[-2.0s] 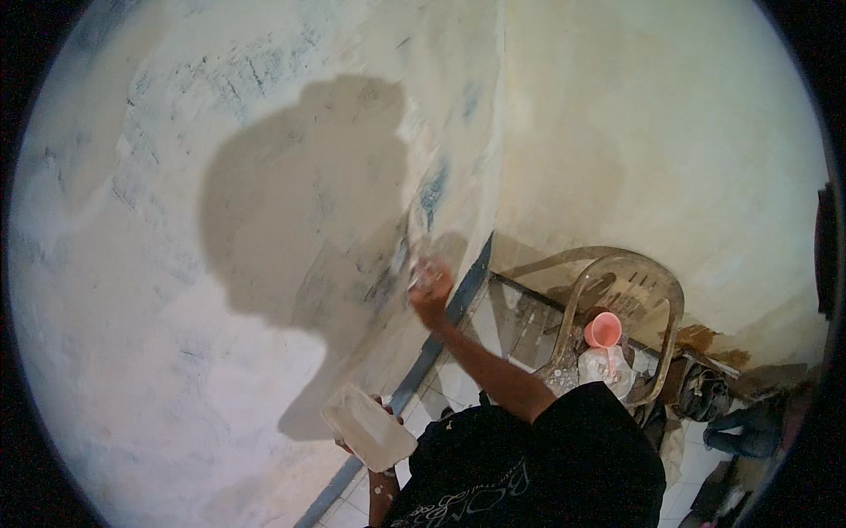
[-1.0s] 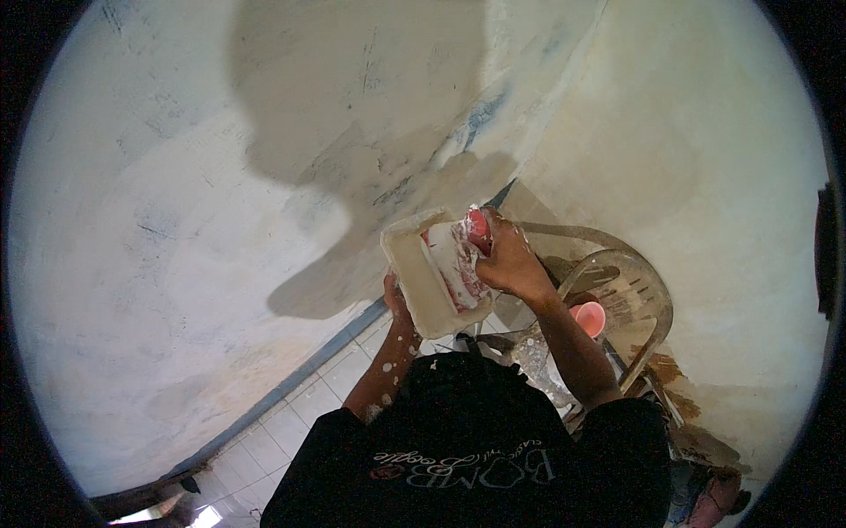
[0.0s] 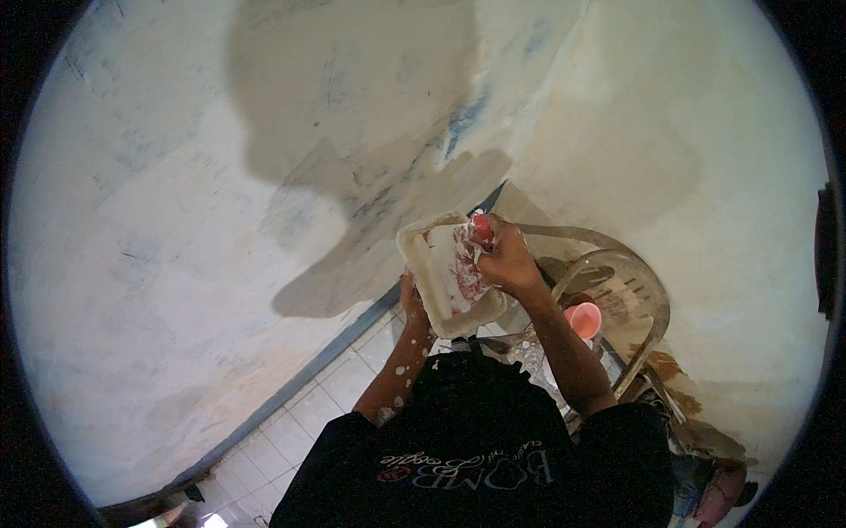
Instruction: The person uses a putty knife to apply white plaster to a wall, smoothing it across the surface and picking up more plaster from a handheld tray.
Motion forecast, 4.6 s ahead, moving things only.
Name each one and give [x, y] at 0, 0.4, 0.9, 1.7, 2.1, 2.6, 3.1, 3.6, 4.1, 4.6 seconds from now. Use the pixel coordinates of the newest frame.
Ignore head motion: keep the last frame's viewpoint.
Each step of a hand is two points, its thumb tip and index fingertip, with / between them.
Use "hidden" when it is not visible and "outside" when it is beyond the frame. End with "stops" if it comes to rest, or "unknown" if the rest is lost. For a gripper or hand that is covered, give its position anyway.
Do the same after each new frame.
red putty knife: [463, 261] [472, 276] [501, 243] [478, 127] [517, 131] [422, 187] [426, 166] [498, 171] [460, 206] [436, 165]
rectangular plastic plaster tray: [449, 275] [445, 267] [447, 251] [429, 257] [395, 298] [361, 320] [344, 333] [339, 347] [322, 350] [320, 346]
left hand: [407, 266]/[428, 249] [407, 258]/[427, 243] [405, 239]/[431, 222] [387, 249]/[414, 231] [350, 293]/[376, 274] [322, 320]/[352, 293] [308, 333]/[341, 301] [296, 344]/[337, 312] [283, 354]/[318, 319] [280, 349]/[317, 313]
right hand: [473, 253]/[468, 234] [483, 271]/[479, 257] [503, 225]/[500, 225] [484, 128]/[485, 130] [525, 141]/[521, 134] [419, 212]/[432, 200] [407, 192]/[429, 163] [488, 186]/[496, 174] [455, 215]/[465, 201] [426, 184]/[442, 159]

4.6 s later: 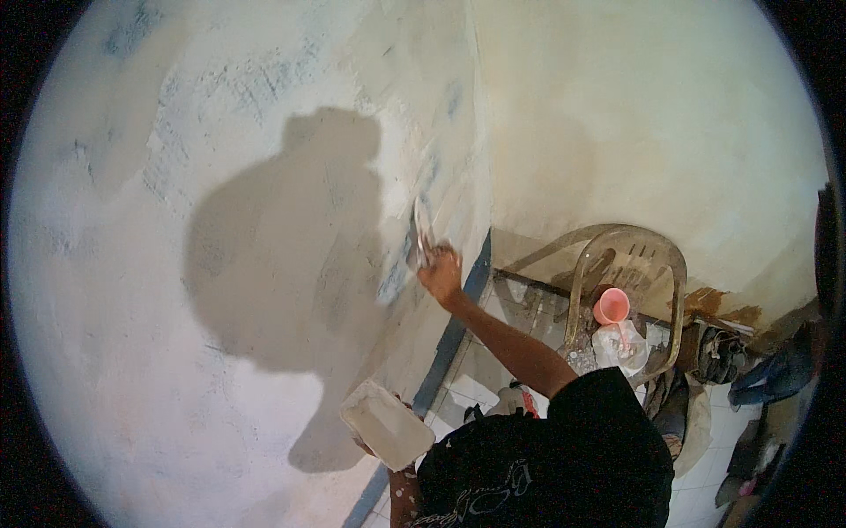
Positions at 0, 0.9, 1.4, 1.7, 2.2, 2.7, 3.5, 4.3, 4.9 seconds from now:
red putty knife: [424, 239] [469, 191] [459, 200] [434, 237] [428, 295] [405, 298] [460, 280] [472, 182] [468, 228]
rectangular plastic plaster tray: [387, 425] [402, 437] [422, 450] [411, 449] [383, 449] [388, 445] [386, 434] stops
left hand: [351, 440]/[374, 399] [371, 461]/[383, 417] [392, 477]/[396, 431] [378, 472]/[389, 429] [347, 469]/[366, 424] [352, 461]/[375, 418] [349, 454]/[378, 409] [348, 441]/[380, 400] [351, 445]/[377, 408]
right hand: [423, 257]/[427, 232] [474, 203]/[473, 197] [457, 210]/[459, 214] [438, 251]/[437, 238] [434, 306]/[433, 290] [415, 311]/[411, 295] [456, 288]/[459, 270] [459, 204]/[469, 189] [465, 240]/[471, 230]

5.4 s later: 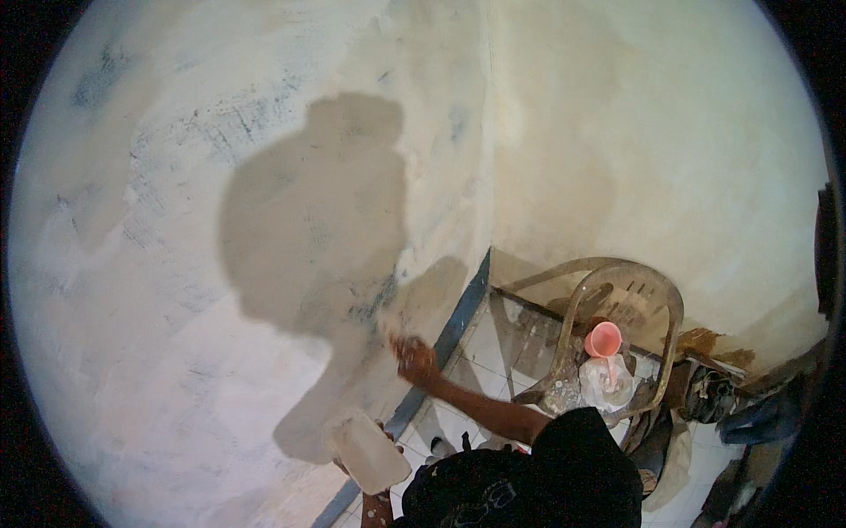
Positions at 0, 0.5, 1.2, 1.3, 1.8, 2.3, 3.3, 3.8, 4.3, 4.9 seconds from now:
red putty knife: [394, 335] [447, 230] [477, 208] [451, 225] [473, 212] [457, 241] [440, 331] [412, 311] [462, 214] [414, 361]
rectangular plastic plaster tray: [369, 451] [367, 465] [367, 463] [364, 465] [367, 459] [362, 468] [351, 472] [357, 471] [358, 472] [360, 450]
left hand: [340, 447]/[362, 424] [328, 473]/[358, 436] [327, 467]/[361, 433] [326, 467]/[359, 434] [328, 466]/[362, 430] [324, 478]/[359, 442] [312, 478]/[343, 443] [324, 472]/[353, 442] [321, 479]/[351, 444] [328, 458]/[346, 428]
right hand: [409, 348]/[400, 333] [443, 252]/[453, 237] [472, 220]/[477, 214] [452, 243]/[458, 231] [464, 235]/[473, 222] [451, 265]/[459, 250] [438, 333]/[439, 329] [417, 327]/[420, 308] [454, 233]/[462, 212] [424, 369]/[420, 359]

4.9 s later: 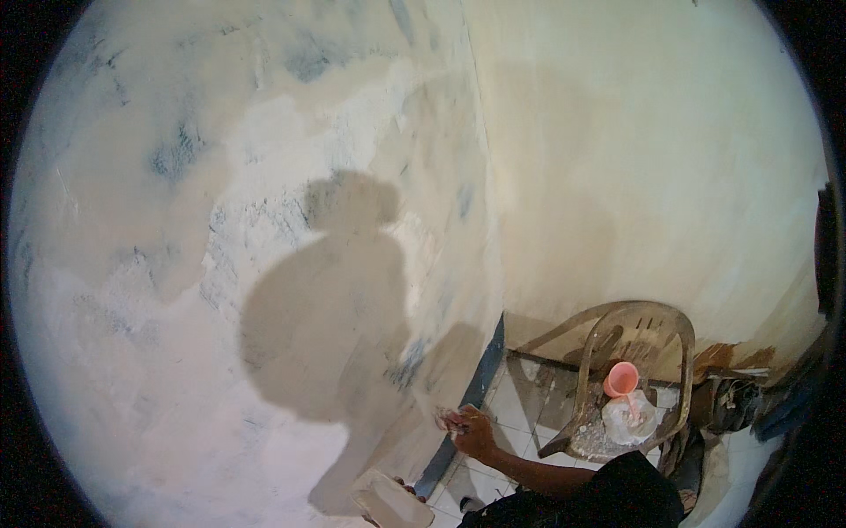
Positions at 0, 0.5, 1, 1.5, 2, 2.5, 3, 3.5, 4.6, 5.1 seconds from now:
red putty knife: [442, 416] [495, 377] [457, 260] [466, 331] [394, 376] [470, 321] [431, 451] [461, 427] [508, 432] [468, 297]
rectangular plastic plaster tray: [393, 502] [430, 479] [402, 507] [387, 508] [388, 519] [387, 514] [430, 468] [462, 429] [467, 408] [441, 455]
left hand: [361, 511]/[379, 482] [395, 485]/[425, 455] [367, 513]/[391, 482] [354, 513]/[377, 482] outside/[372, 496] [357, 520]/[376, 492] [389, 474]/[409, 453] [425, 434]/[446, 413] [432, 415]/[448, 399] [403, 461]/[421, 439]
right hand: [451, 423]/[446, 414] [512, 370]/[500, 372] [452, 275]/[456, 259] [465, 335]/[466, 324] [396, 392]/[396, 372] [468, 336]/[468, 331] [443, 441]/[444, 439] [476, 424]/[465, 415] [511, 410]/[513, 409] [477, 305]/[475, 301]

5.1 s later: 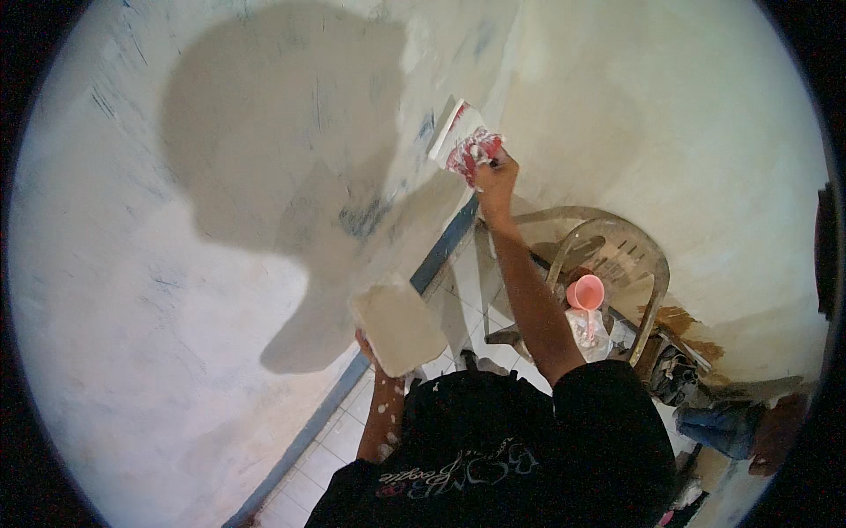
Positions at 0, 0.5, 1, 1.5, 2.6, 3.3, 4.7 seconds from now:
red putty knife: [467, 144] [454, 203] [366, 232] [460, 152] [446, 152] [370, 239] [357, 292]
rectangular plastic plaster tray: [398, 326] [372, 347] [354, 359] [345, 379] [352, 382] [360, 386] [361, 383]
left hand: [356, 329]/[379, 303] [331, 352]/[353, 322] [317, 365]/[340, 331] [306, 381]/[332, 347] [314, 394]/[339, 355] [319, 397]/[348, 356] [319, 387]/[352, 351]
right hand: [476, 155]/[474, 150] [448, 211]/[454, 193] [374, 250]/[376, 228] [457, 167]/[463, 155] [428, 173]/[441, 155] [374, 267]/[372, 243] [374, 308]/[370, 275]

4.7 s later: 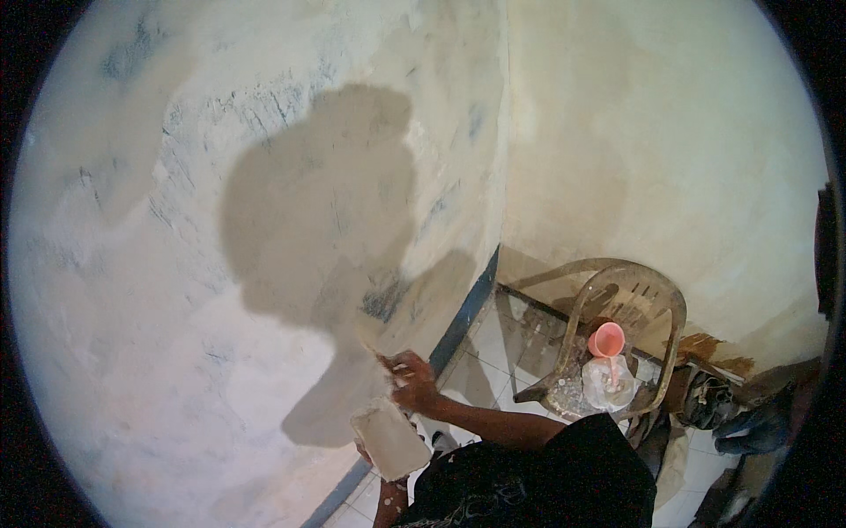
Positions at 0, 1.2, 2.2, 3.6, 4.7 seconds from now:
red putty knife: [383, 362] [410, 303] [437, 340] [388, 333] [369, 377]
rectangular plastic plaster tray: [390, 441] [383, 457] [404, 459] [367, 474] [368, 460]
left hand: [352, 445]/[381, 413] [343, 465]/[374, 429] [372, 470]/[398, 436] [330, 478]/[360, 447] [330, 465]/[354, 433]
right hand: [399, 375]/[395, 347] [406, 315]/[411, 308] [432, 349]/[426, 335] [381, 354]/[380, 336] [380, 395]/[371, 374]

